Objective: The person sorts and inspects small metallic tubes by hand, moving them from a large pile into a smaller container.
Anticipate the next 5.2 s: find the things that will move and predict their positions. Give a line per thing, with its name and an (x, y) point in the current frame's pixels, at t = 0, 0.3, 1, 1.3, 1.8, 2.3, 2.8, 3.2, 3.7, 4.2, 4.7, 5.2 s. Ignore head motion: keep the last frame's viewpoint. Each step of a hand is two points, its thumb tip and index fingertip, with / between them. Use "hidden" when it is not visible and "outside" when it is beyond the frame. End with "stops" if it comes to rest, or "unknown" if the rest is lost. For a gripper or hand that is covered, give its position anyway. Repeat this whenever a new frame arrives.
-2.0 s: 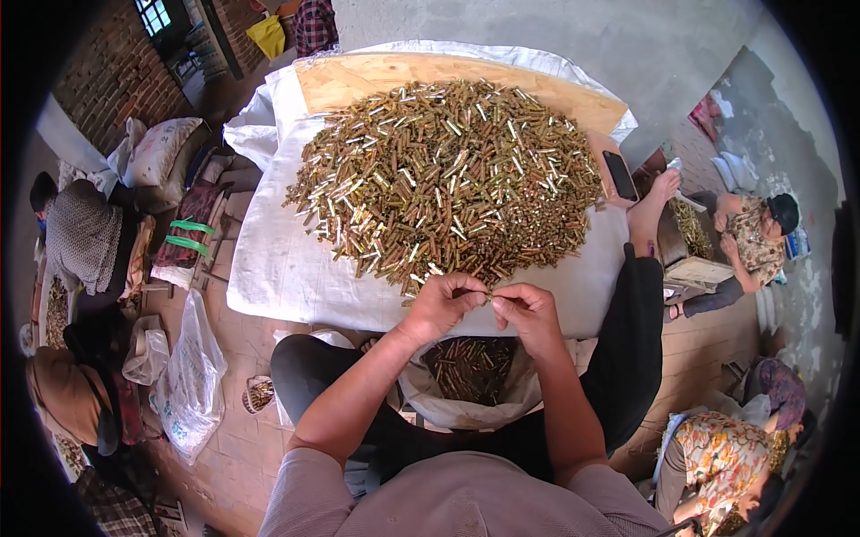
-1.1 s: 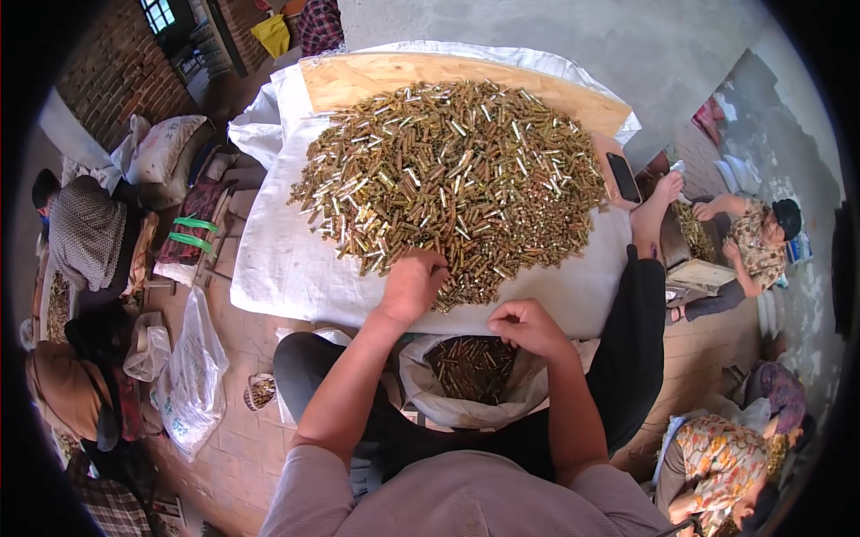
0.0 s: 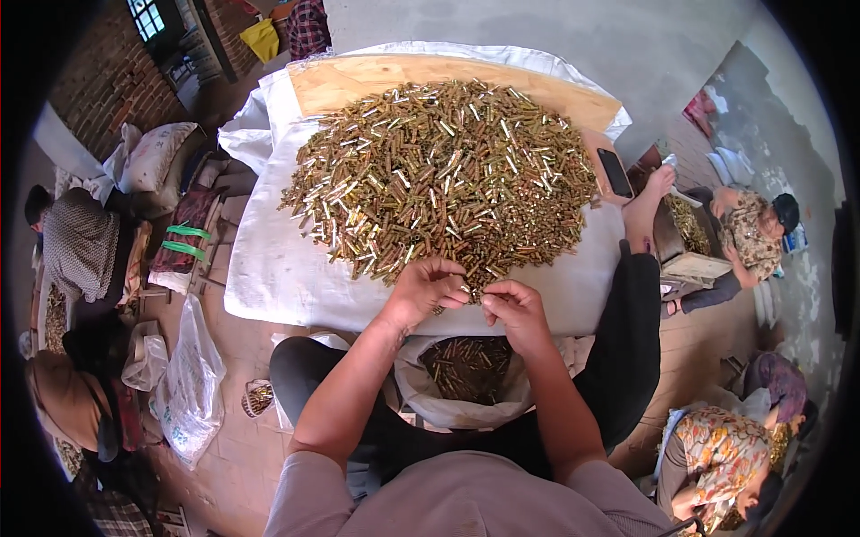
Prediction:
small brass tube: (466, 289) (476, 293) (479, 298) (486, 299) (490, 295) hidden hidden hidden hidden hidden hidden hidden
left hand: (459, 278)/(463, 271) (466, 285)/(469, 283) (472, 289)/(473, 289) (476, 289)/(477, 290) (481, 292)/(482, 290) (423, 288)/(426, 284) (418, 294)/(423, 289) (439, 292)/(443, 288) (459, 286)/(460, 278) (466, 293)/(462, 291) (474, 297)/(472, 290) (428, 303)/(431, 299)
right hand: (487, 298)/(486, 293) (485, 298)/(484, 295) (492, 297)/(488, 296) (499, 295)/(494, 296) (500, 292)/(496, 294) (482, 309)/(486, 303) (481, 300)/(486, 300) (481, 299)/(482, 298) (483, 299)/(481, 299) (485, 297)/(483, 301) (495, 296)/(492, 298) (487, 317)/(489, 317)

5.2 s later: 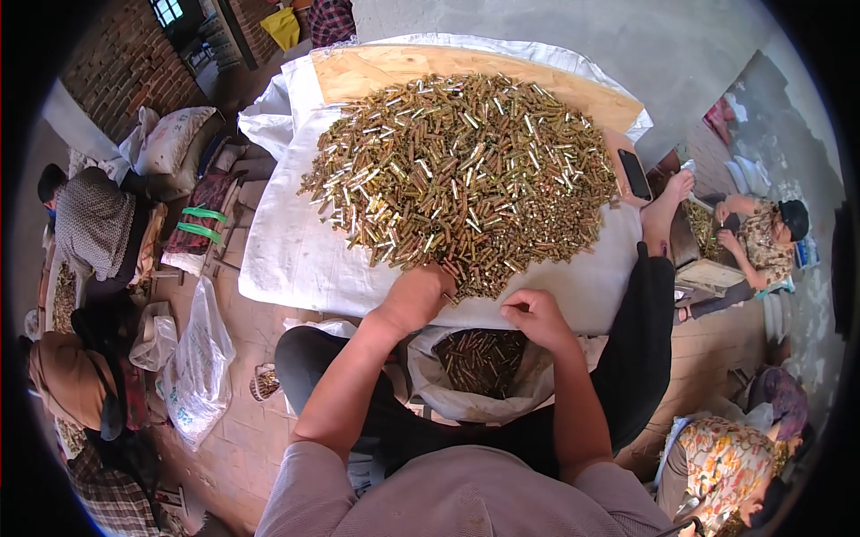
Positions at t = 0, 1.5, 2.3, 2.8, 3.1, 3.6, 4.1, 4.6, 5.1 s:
left hand: (445, 294)/(449, 290) (427, 295)/(426, 288) (471, 289)/(468, 289) (477, 293)/(475, 293) (466, 282)/(465, 281) (435, 285)/(430, 282) (443, 285)/(445, 278) (470, 298)/(475, 292) (475, 298)/(479, 296)
right hand: (503, 311)/(505, 311) (494, 298)/(491, 296) (493, 300)/(489, 302) (498, 300)/(494, 299) (493, 303)/(491, 304) (448, 309)/(447, 303) (484, 297)/(482, 297) (498, 292)/(494, 293) (501, 296)/(498, 296)

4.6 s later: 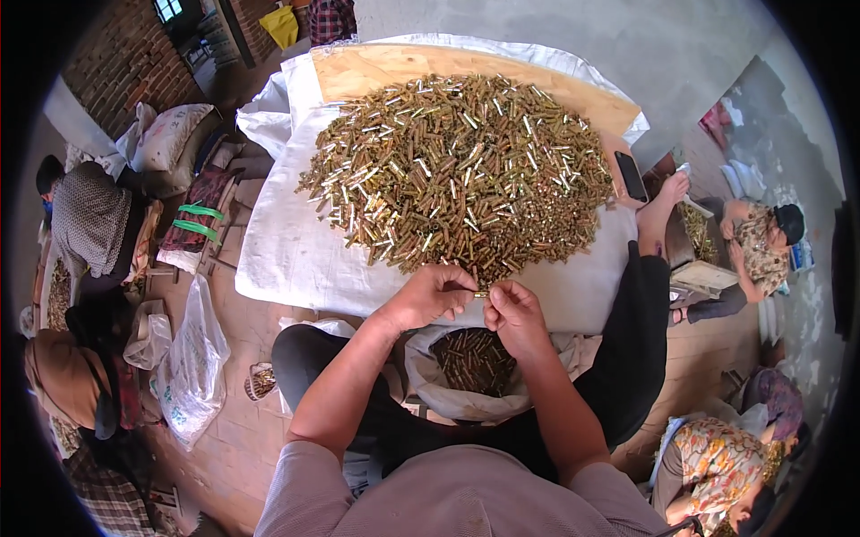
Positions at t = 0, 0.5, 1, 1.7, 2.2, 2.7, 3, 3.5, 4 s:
small brass tube: hidden hidden hidden hidden (463, 287) (476, 293) (477, 296) (486, 297) hidden
left hand: (468, 297)/(474, 291) (474, 297)/(478, 294) (459, 284)/(462, 280) (438, 275)/(436, 261) (460, 274)/(458, 270) (470, 281)/(467, 280) (471, 282)/(465, 282) (478, 283)/(474, 283) (441, 287)/(445, 282)
right hand: (496, 291)/(493, 292) (499, 294)/(496, 295) (498, 302)/(497, 305) (488, 298)/(493, 289) (489, 297)/(491, 296) (486, 299)/(489, 297) (486, 300)/(485, 299) (499, 298)/(495, 297) (486, 306)/(487, 300)

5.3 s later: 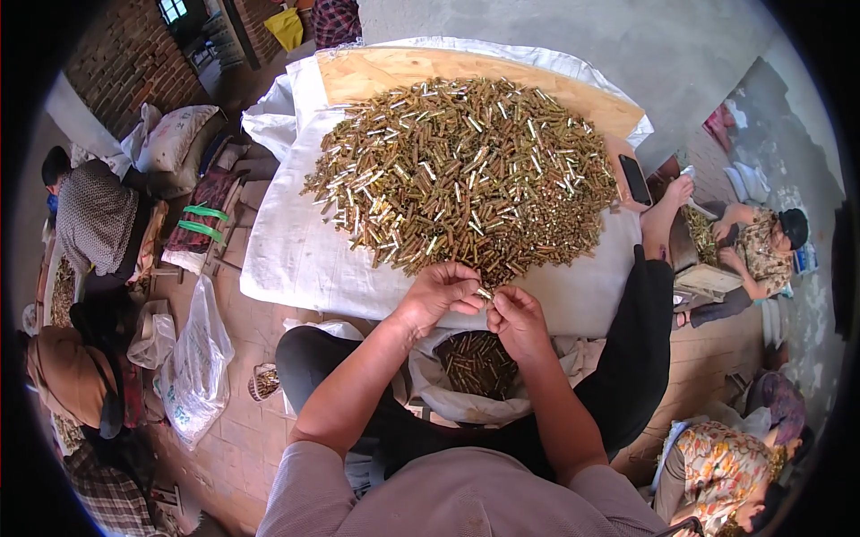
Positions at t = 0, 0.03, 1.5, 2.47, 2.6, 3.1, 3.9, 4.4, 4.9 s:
small brass tube: hidden hidden hidden hidden hidden (477, 294) (482, 297) (496, 299) hidden
left hand: (475, 285)/(478, 278) (476, 283)/(478, 279) (447, 293)/(451, 287) (457, 292)/(458, 286) (459, 291)/(460, 288) (468, 295)/(470, 295) (475, 294)/(474, 297) (488, 291)/(489, 297) (453, 295)/(457, 292)
right hand: (500, 297)/(497, 295) (500, 297)/(497, 296) (482, 321)/(482, 322) (475, 314)/(480, 311) (477, 310)/(481, 307) (490, 295)/(488, 294) (491, 298)/(489, 299) (506, 296)/(500, 295) (489, 315)/(489, 309)

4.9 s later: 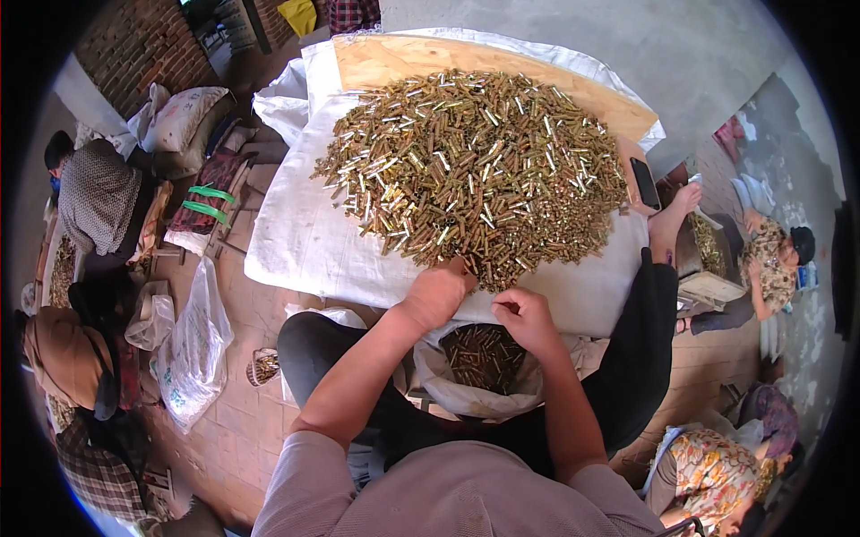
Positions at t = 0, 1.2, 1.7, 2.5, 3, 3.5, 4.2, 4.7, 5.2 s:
left hand: (460, 286)/(464, 284) (486, 285)/(488, 284) (492, 287)/(494, 288) (440, 267)/(443, 261) (443, 268)/(443, 263) (472, 266)/(474, 258) (483, 275)/(481, 275) stops
right hand: (495, 308)/(496, 302) (508, 290)/(505, 289) (511, 291)/(507, 291) (488, 323)/(488, 322) (507, 297)/(507, 289) stops

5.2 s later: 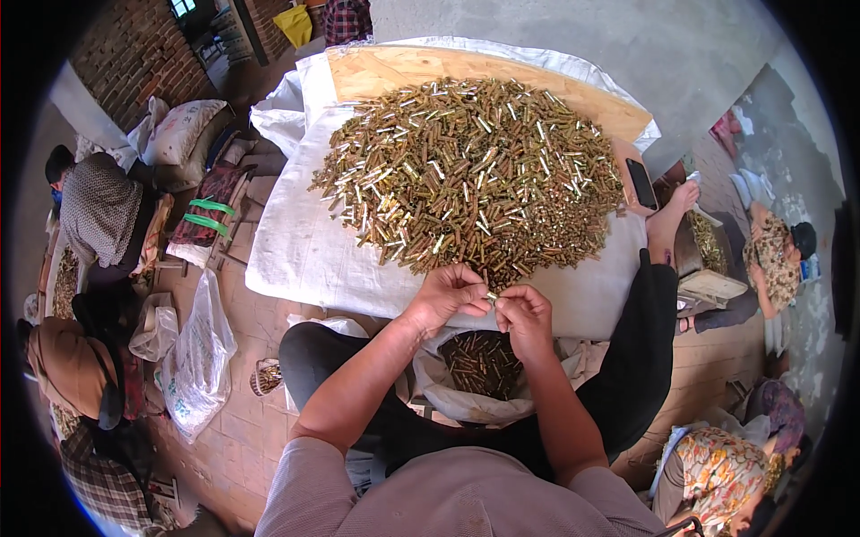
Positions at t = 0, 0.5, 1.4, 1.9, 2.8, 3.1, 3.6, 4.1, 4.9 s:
left hand: (483, 285)/(481, 285) (487, 288)/(486, 290) (432, 284)/(436, 282) (464, 285)/(465, 277) (479, 285)/(478, 284) (485, 288)/(485, 288) (455, 260)/(452, 247) (459, 267)/(456, 262) (489, 285)/(492, 282)
right hand: (501, 299)/(503, 298) (509, 300)/(505, 300) (496, 305)/(499, 298) (491, 302)/(496, 296) (499, 298)/(494, 298) (502, 300)/(499, 298) (478, 336)/(478, 333) (511, 299)/(512, 292) (523, 286)/(516, 286)

